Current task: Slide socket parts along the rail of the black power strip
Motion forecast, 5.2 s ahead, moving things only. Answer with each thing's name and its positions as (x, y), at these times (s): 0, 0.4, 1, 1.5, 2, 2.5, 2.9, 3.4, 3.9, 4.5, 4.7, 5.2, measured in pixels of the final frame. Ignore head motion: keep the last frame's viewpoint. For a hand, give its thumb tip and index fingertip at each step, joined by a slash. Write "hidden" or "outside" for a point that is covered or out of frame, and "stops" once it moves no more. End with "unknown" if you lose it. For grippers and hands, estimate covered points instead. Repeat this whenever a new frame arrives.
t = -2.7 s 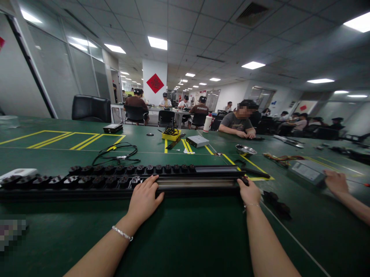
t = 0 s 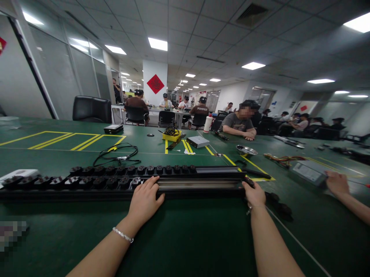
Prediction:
black socket module: hidden (261, 190) (261, 194) (260, 200) stops
black socket module: (136, 182) (136, 182) (136, 182) (136, 182) (136, 182) (136, 182) (136, 182) (141, 183) (145, 184) (146, 183) stops
left hand: (162, 194)/(160, 191) (162, 194)/(159, 192) (162, 194)/(162, 188) (162, 194)/(162, 187) (157, 187)/(155, 178) (157, 188)/(156, 183) (157, 188)/(156, 183) (156, 187)/(150, 178) (155, 186)/(146, 174) stops

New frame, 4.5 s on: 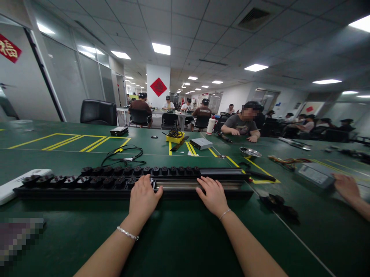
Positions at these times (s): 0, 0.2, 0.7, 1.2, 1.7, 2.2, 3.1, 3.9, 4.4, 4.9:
left hand: (159, 186)/(148, 175) (159, 186)/(149, 175) (159, 186)/(149, 176) (156, 188)/(148, 176) (151, 191)/(149, 184) (151, 192)/(149, 185) (153, 192)/(151, 185) (157, 191)/(151, 188) (154, 187)/(151, 189) (154, 187)/(152, 189)

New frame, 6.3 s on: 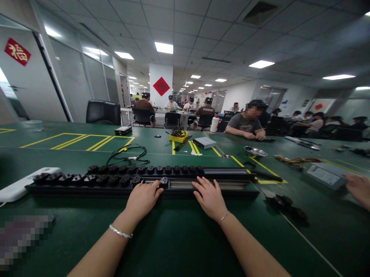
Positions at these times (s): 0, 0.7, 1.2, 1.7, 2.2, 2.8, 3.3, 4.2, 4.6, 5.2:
black socket module: (164, 182) (165, 181) (168, 182) (168, 182) (169, 182) stops
left hand: (162, 189)/(160, 185) (163, 192)/(161, 185) (163, 193)/(163, 184) (163, 193)/(164, 183) (164, 193)/(165, 183) (164, 193)/(166, 183) (165, 193)/(166, 183) (166, 193)/(167, 183) (166, 194)/(168, 183) (170, 193)/(169, 185)

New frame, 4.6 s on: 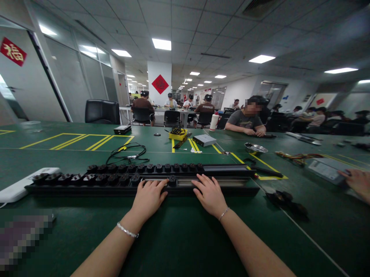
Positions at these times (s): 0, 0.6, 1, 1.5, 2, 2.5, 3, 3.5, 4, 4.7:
left hand: (166, 191)/(167, 181) (170, 191)/(169, 183) (172, 191)/(168, 183) stops
right hand: (196, 189)/(192, 182) (195, 189)/(192, 183) (195, 190)/(192, 184) (193, 192)/(191, 181) (185, 197)/(180, 186) (186, 196)/(180, 186) (181, 197)/(174, 181) (182, 195)/(174, 181) (183, 195)/(174, 181) (184, 185)/(182, 178)

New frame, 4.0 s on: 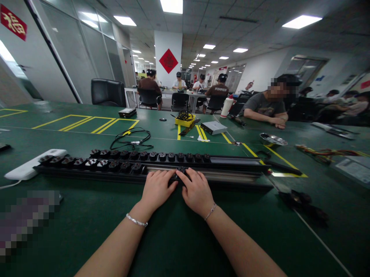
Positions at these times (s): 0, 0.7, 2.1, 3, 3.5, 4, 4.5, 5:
black socket module: (181, 171) (183, 172) (184, 172) (185, 171) (186, 171) (187, 171) stops
left hand: (176, 181)/(175, 172) (176, 181)/(178, 172) (176, 182)/(179, 172) (176, 182)/(179, 172) (176, 182)/(180, 172) (176, 182)/(179, 173) (176, 182)/(173, 180) (176, 182)/(172, 181)
right hand: (186, 187)/(177, 172) (187, 177)/(186, 169) (188, 177)/(188, 169) stops

